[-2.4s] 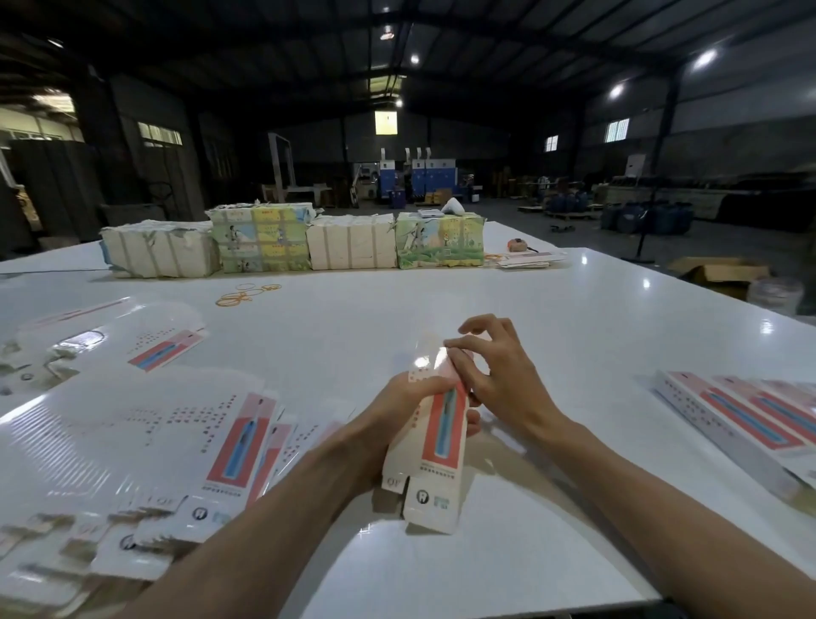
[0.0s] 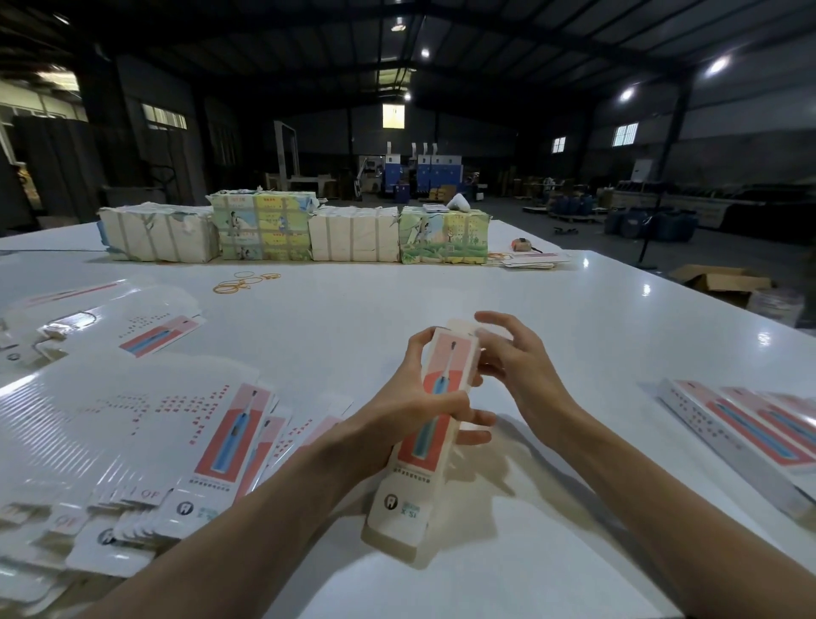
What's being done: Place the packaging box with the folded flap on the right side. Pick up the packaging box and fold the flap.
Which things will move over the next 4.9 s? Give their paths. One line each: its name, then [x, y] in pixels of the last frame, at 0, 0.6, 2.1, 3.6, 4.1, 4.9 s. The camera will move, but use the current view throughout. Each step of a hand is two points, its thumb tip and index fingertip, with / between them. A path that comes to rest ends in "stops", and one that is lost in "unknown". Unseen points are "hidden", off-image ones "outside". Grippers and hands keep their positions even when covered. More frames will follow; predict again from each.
white and pink toothbrush box: [425, 434] [424, 434] [426, 430] [752, 452] [733, 429] [733, 429]
left hand: [482, 402]/[453, 336] [473, 410]/[452, 334] [475, 410]/[447, 332] [456, 401]/[482, 404] [442, 403]/[467, 409] [298, 403]/[257, 354]
right hand: [481, 324]/[471, 317] [475, 331]/[459, 329] [466, 339]/[456, 336] [698, 422]/[705, 397] [466, 340]/[474, 352] [469, 357]/[459, 365]

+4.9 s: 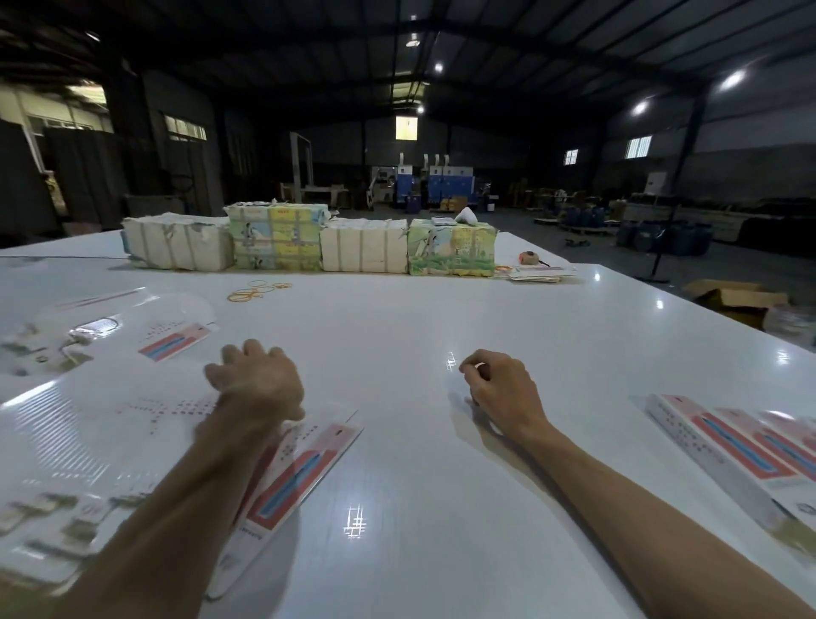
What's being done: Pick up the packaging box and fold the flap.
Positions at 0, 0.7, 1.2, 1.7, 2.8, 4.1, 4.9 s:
white and pink toothbrush box: [227, 446] [221, 444] [334, 368] [419, 430] [399, 409] [416, 423] [416, 426]
left hand: [304, 410]/[267, 362] [271, 419]/[225, 390] [365, 332]/[364, 332] [417, 337]/[449, 379] [401, 327]/[440, 362] [458, 391]/[423, 338] [465, 405]/[437, 336]
right hand: [470, 369]/[460, 376] [465, 373]/[453, 379] [463, 356]/[451, 357] [438, 355]/[428, 348] [425, 349]/[428, 329] [461, 332]/[451, 328] [453, 340]/[449, 341]

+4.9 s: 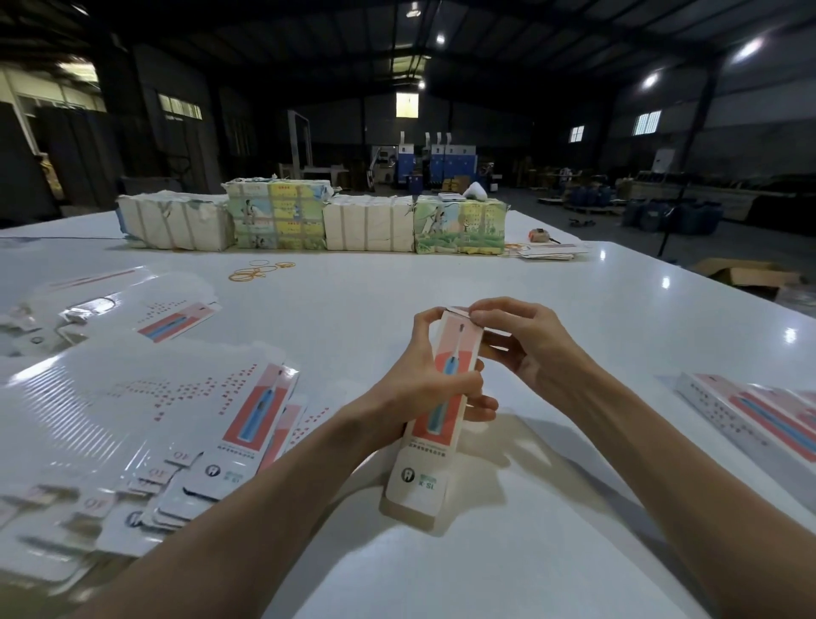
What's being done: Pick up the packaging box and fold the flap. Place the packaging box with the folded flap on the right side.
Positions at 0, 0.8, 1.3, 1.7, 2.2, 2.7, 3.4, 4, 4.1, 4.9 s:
white and pink toothbrush box: [437, 408] [433, 404] [446, 410] [452, 388] [588, 373] [749, 432] [749, 419] stops
white and pink toothbrush box: [247, 421] [247, 421] [247, 421] [247, 421] [247, 421] [247, 421] [247, 421] [242, 422] [242, 417] [448, 404]
left hand: [488, 386]/[456, 312] [483, 378]/[451, 300] [493, 377]/[449, 309] [431, 309]/[414, 303] [474, 360]/[486, 350] [472, 389]/[497, 393] [416, 365]/[426, 364] [296, 418]/[247, 376] [294, 418]/[245, 362] [471, 361]/[470, 362]
right hand: [473, 317]/[469, 318] [474, 309]/[467, 305] [471, 314]/[460, 317] [434, 339]/[445, 323] [544, 364]/[560, 362] [696, 408]/[712, 386] [489, 359]/[485, 369] [485, 356]/[474, 366] [484, 357]/[474, 368] [486, 320]/[481, 302]

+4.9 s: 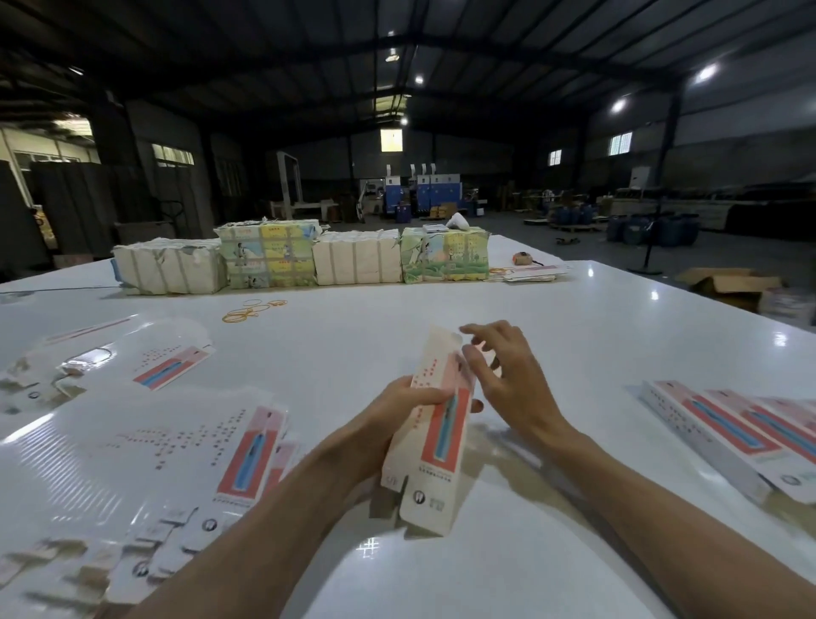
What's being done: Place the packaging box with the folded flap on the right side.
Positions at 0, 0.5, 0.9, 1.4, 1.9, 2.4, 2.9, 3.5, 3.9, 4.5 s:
white and pink toothbrush box: [433, 431] [426, 438] [428, 433] [432, 417] [427, 412] [426, 419] [423, 431] [421, 439] stops
left hand: [454, 388]/[454, 389] [440, 366]/[459, 388] [429, 352]/[475, 395] [440, 351]/[466, 399] [409, 348]/[419, 349] [471, 388]/[420, 322] [470, 403]/[430, 338] [476, 413]/[446, 343] [476, 419]/[446, 344] [478, 428]/[438, 338]
right hand: [466, 347]/[461, 331] [451, 354]/[446, 357] [460, 334]/[450, 352] [464, 325]/[452, 344] [442, 346]/[449, 318] [444, 349]/[447, 316] [473, 332]/[467, 322] [470, 343]/[460, 336] [469, 338]/[457, 342] [470, 347]/[461, 349]

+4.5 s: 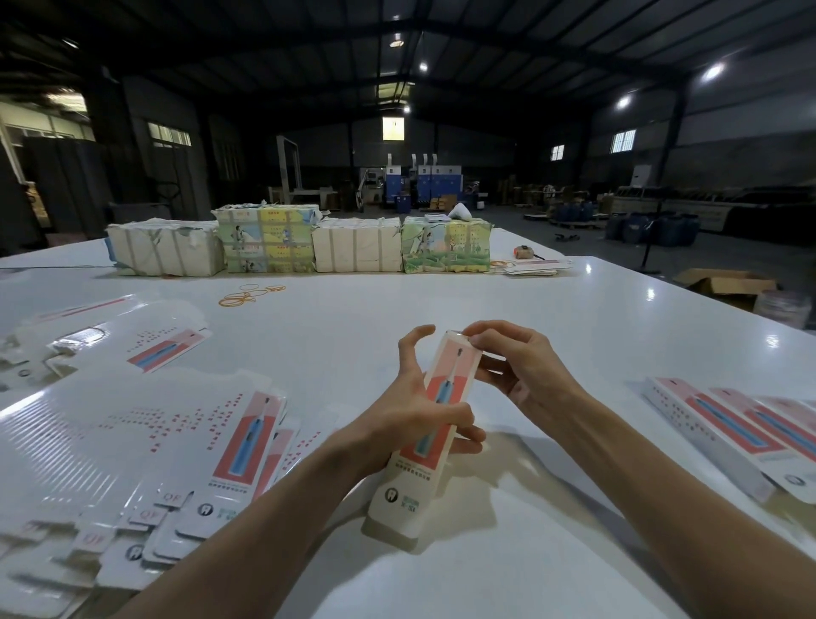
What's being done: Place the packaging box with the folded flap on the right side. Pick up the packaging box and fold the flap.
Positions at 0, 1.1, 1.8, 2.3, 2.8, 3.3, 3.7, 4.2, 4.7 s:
white and pink toothbrush box: [428, 430] [446, 410] [656, 421] [710, 420] stops
white and pink toothbrush box: [237, 451] [237, 451] [237, 451] [237, 451] [232, 451] [227, 451] [344, 398] [426, 418] [422, 421]
left hand: [481, 420]/[443, 327] [437, 342]/[414, 323] [465, 399]/[484, 392] [464, 412]/[487, 413] [329, 378]/[306, 363] [275, 427]/[221, 378] [376, 360]/[364, 361] [448, 362]/[449, 360] [401, 336]/[433, 363]
right hand: [474, 338]/[465, 340] [442, 347]/[443, 325] [611, 405]/[609, 377] [574, 369]/[577, 345] [485, 391]/[481, 398] [485, 390]/[479, 398] [480, 388]/[473, 397] [465, 345]/[465, 323] [441, 354]/[435, 344]

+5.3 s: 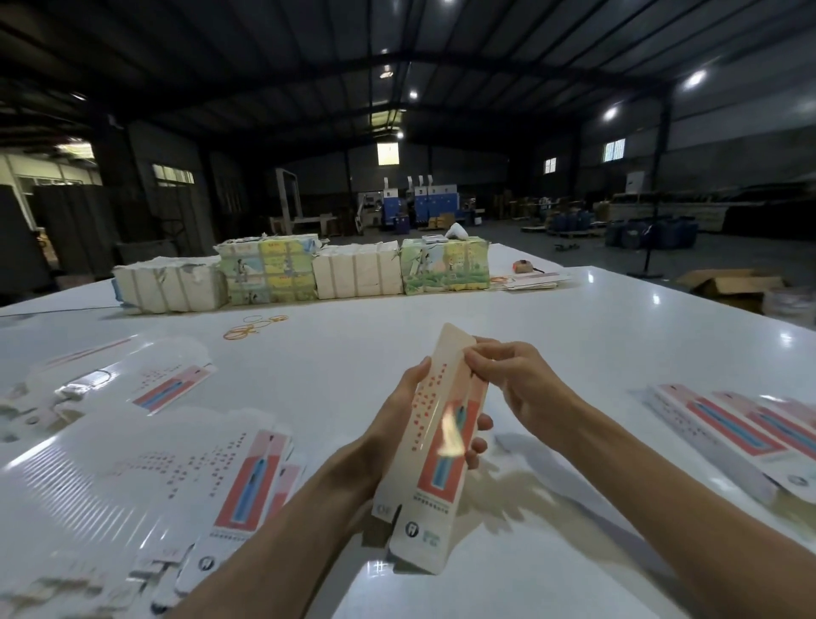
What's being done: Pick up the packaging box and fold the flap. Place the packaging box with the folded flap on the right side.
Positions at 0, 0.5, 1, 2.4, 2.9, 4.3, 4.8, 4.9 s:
white and pink toothbrush box: [436, 444] [395, 423] [438, 433] [438, 454] [437, 456] [442, 453] [467, 443] [486, 440]
left hand: [438, 361]/[478, 399] [395, 352]/[428, 390] [418, 361]/[422, 361] [482, 429]/[444, 359] [483, 432]/[445, 365] [478, 420]/[435, 362] [436, 389]/[451, 377] [452, 376]/[454, 365]
right hand: [463, 354]/[456, 375] [440, 361]/[446, 336] [446, 366]/[450, 336] [469, 359]/[457, 356] [469, 347]/[453, 361] [451, 366]/[445, 347] [414, 400]/[433, 354] [435, 394]/[444, 372]

